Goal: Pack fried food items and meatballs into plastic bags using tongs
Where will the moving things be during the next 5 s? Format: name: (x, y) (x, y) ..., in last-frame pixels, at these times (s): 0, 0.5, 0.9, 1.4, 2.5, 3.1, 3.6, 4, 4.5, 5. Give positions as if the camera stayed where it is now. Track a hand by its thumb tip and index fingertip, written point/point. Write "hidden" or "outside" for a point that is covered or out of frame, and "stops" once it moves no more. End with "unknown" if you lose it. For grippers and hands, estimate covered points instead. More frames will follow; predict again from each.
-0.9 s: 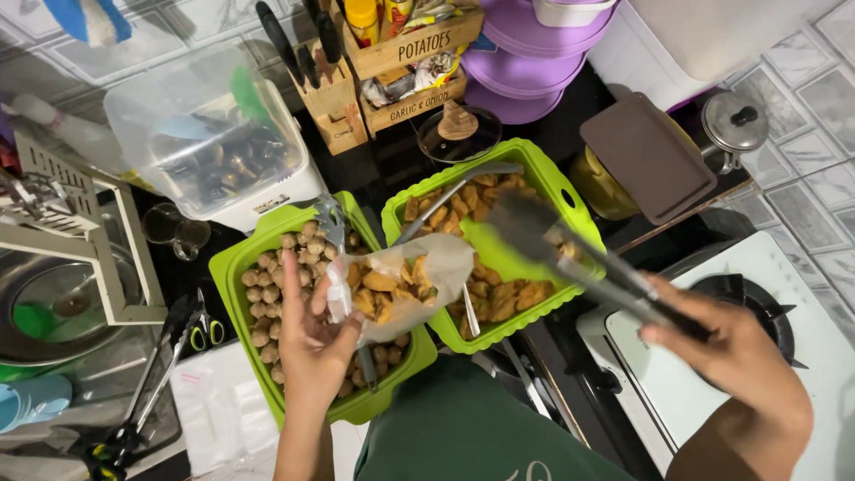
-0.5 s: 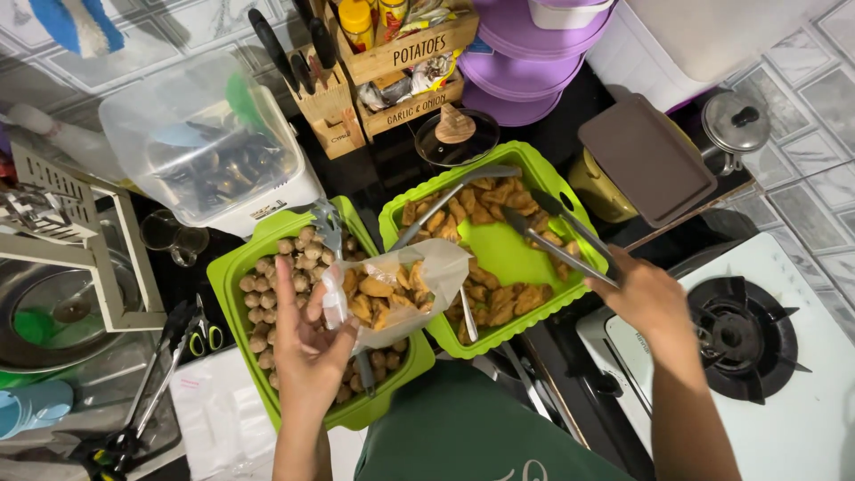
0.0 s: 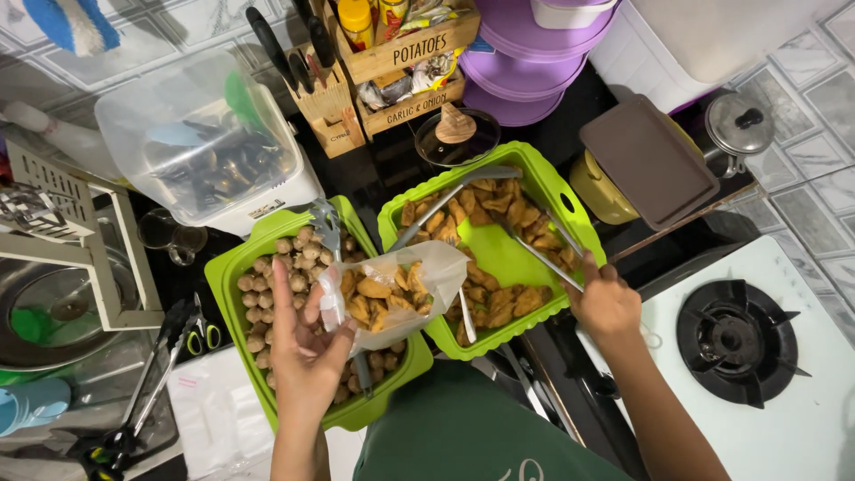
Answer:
metal tongs with dark tips: (561, 257) (558, 254) (571, 261) (521, 257) (576, 262) (583, 266) (469, 312) (576, 247) (582, 276) (572, 269)
right hand: (563, 284)/(587, 253) (571, 285)/(581, 258) (587, 301)/(596, 272) (559, 314)/(573, 269) (591, 286)/(601, 260) (603, 301)/(609, 276) (525, 350)/(508, 297) (611, 306)/(623, 253) (585, 304)/(610, 289) (596, 310)/(601, 282)

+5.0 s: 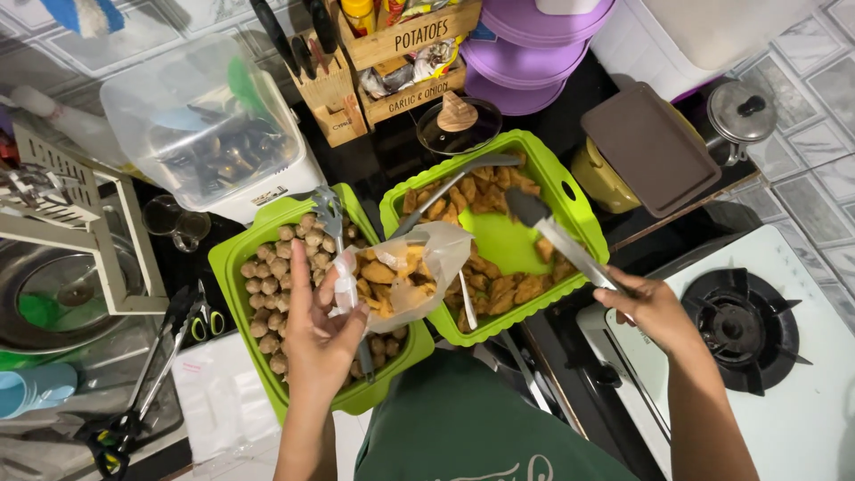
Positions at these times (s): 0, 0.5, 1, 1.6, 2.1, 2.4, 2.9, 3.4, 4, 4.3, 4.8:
metal tongs with dark tips: (574, 255) (485, 270) (610, 279) (594, 273) (582, 268) (489, 282) (572, 263) (541, 243) (563, 257) (464, 285) (546, 219)
large golden fried food piece: hidden hidden hidden hidden (505, 195) (382, 278) hidden hidden hidden hidden hidden
left hand: (366, 311)/(293, 246) (365, 312)/(288, 248) (368, 309)/(292, 245) (368, 311)/(294, 246) (368, 312)/(293, 249) (369, 311)/(294, 247) (365, 313)/(291, 252) (368, 312)/(292, 249) (364, 309)/(294, 246) (363, 311)/(293, 247) (364, 314)/(329, 253)
right hand: (598, 295)/(603, 269) (536, 319)/(530, 265) (620, 317)/(640, 288) (609, 302)/(613, 281) (604, 307)/(588, 299) (548, 339)/(534, 286) (585, 297)/(599, 274) (547, 264)/(563, 259) (600, 311)/(589, 273) (521, 336)/(516, 284) (552, 264)/(534, 268)

